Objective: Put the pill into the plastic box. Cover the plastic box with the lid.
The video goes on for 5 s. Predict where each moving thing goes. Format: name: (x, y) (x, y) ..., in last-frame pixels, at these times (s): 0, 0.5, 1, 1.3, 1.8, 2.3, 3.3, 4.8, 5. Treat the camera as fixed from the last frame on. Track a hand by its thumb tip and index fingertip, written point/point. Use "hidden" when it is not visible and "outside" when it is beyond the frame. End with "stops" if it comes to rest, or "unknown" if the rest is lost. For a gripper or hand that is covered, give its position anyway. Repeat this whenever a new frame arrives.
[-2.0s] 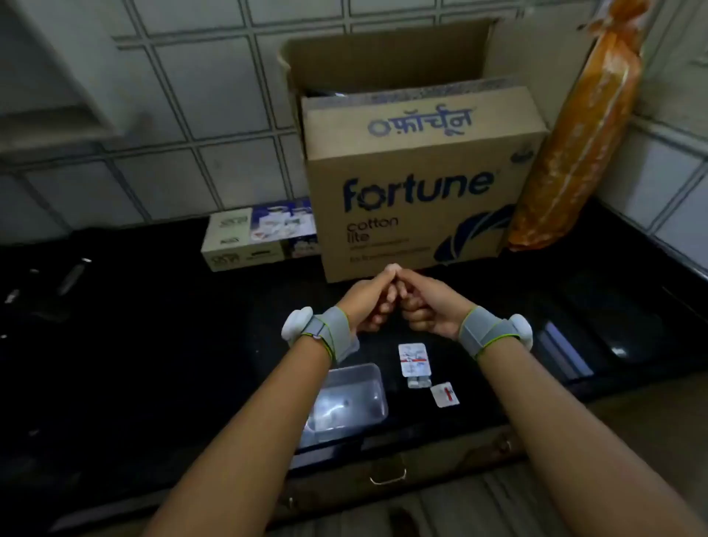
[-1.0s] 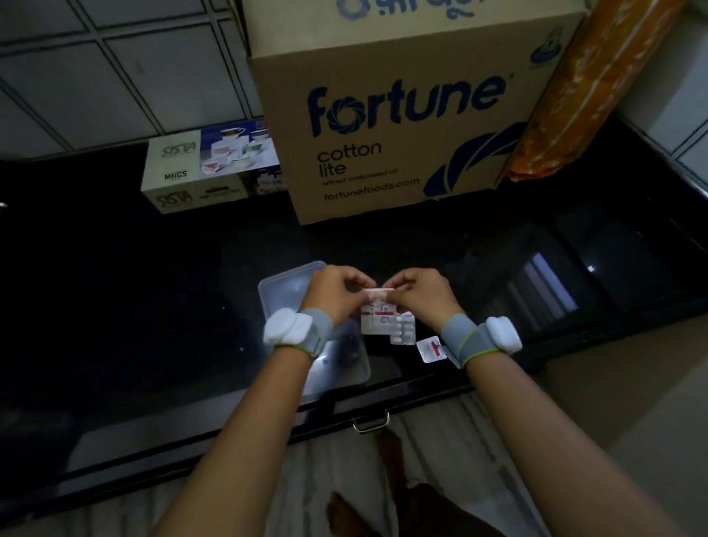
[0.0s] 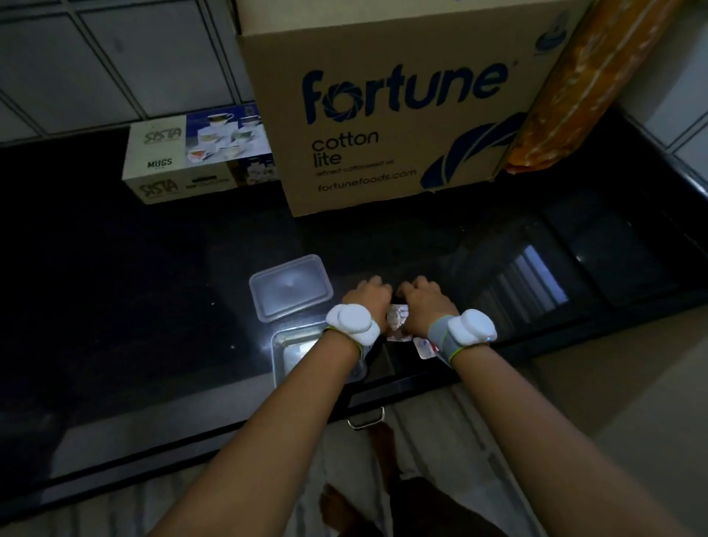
large white blister pack with red stripe: (298, 355) (298, 355) (298, 355) (298, 355) (298, 355) (298, 355) (298, 355) (312, 335) (313, 334)
silver blister pack of white pills: (398, 321) (398, 310) (307, 354) (300, 366) (288, 364) (288, 364) (288, 364) (292, 334) (291, 335)
small square pill pack with red mark: (426, 348) (426, 348) (426, 348) (426, 348) (425, 345) (387, 325) (327, 353) (327, 325) (326, 324)
clear plastic box: (310, 355) (310, 355) (310, 355) (310, 355) (310, 355) (310, 355) (310, 355) (316, 327) (316, 326)
translucent plastic lid: (290, 287) (290, 287) (290, 287) (290, 287) (290, 287) (290, 287) (288, 284) (314, 321) (314, 320)
left hand: (390, 321)/(387, 298) (391, 310)/(390, 291) (294, 344)/(299, 336) (293, 331)/(301, 330) (419, 342)/(412, 331) (382, 319)/(378, 312) (273, 294)/(264, 299) (283, 350)/(262, 306) (282, 352)/(263, 307)
right hand: (398, 327)/(402, 297) (402, 305)/(399, 293) (306, 351)/(303, 338) (314, 342)/(302, 332) (421, 343)/(423, 322) (378, 323)/(380, 318) (316, 281)/(328, 258) (352, 331)/(347, 289) (353, 329)/(348, 287)

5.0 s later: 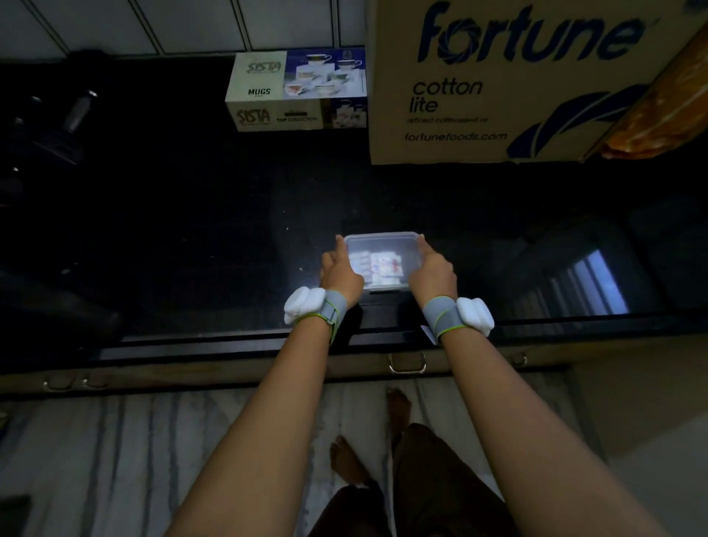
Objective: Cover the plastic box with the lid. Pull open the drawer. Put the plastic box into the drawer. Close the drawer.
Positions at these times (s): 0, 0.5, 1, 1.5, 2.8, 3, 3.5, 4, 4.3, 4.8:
large white blister pack with red stripe: (383, 268) (384, 272) (384, 272) (384, 272) (389, 271) (398, 283) (415, 400) (402, 399) stops
silver blister pack of white pills: (361, 266) (362, 271) (362, 276) (362, 276) (376, 274) (380, 290) (395, 405) (386, 401) stops
small square pill pack with red mark: (393, 265) (394, 270) (394, 270) (394, 270) (397, 269) (407, 277) (426, 407) (412, 405) stops
clear plastic box: (383, 266) (386, 269) (386, 274) (386, 274) (385, 266) (397, 281) (411, 393) (405, 398) stops
translucent plastic lid: (383, 259) (386, 263) (386, 268) (386, 268) (386, 262) (398, 276) (411, 389) (406, 396) stops
wooden drawer with metal handle: (407, 361) (407, 361) (402, 363) (405, 361) (417, 410) (417, 410) (417, 410) (417, 410) (425, 415) (423, 415)
left hand: (351, 278)/(339, 237) (358, 249)/(354, 236) (406, 369)/(400, 367) (404, 373)/(398, 373) (364, 266)/(337, 256) (372, 281)/(352, 272) (385, 389)/(375, 383) (387, 386)/(387, 379) (402, 465)/(409, 483) (394, 419)/(412, 405)
right hand: (421, 272)/(422, 233) (436, 254)/(422, 232) (407, 370)/(407, 370) (408, 382)/(408, 374) (422, 262)/(426, 263) (433, 269)/(440, 271) (449, 389)/(451, 385) (431, 386)/(420, 386) (438, 463)/(443, 478) (440, 433)/(410, 410)

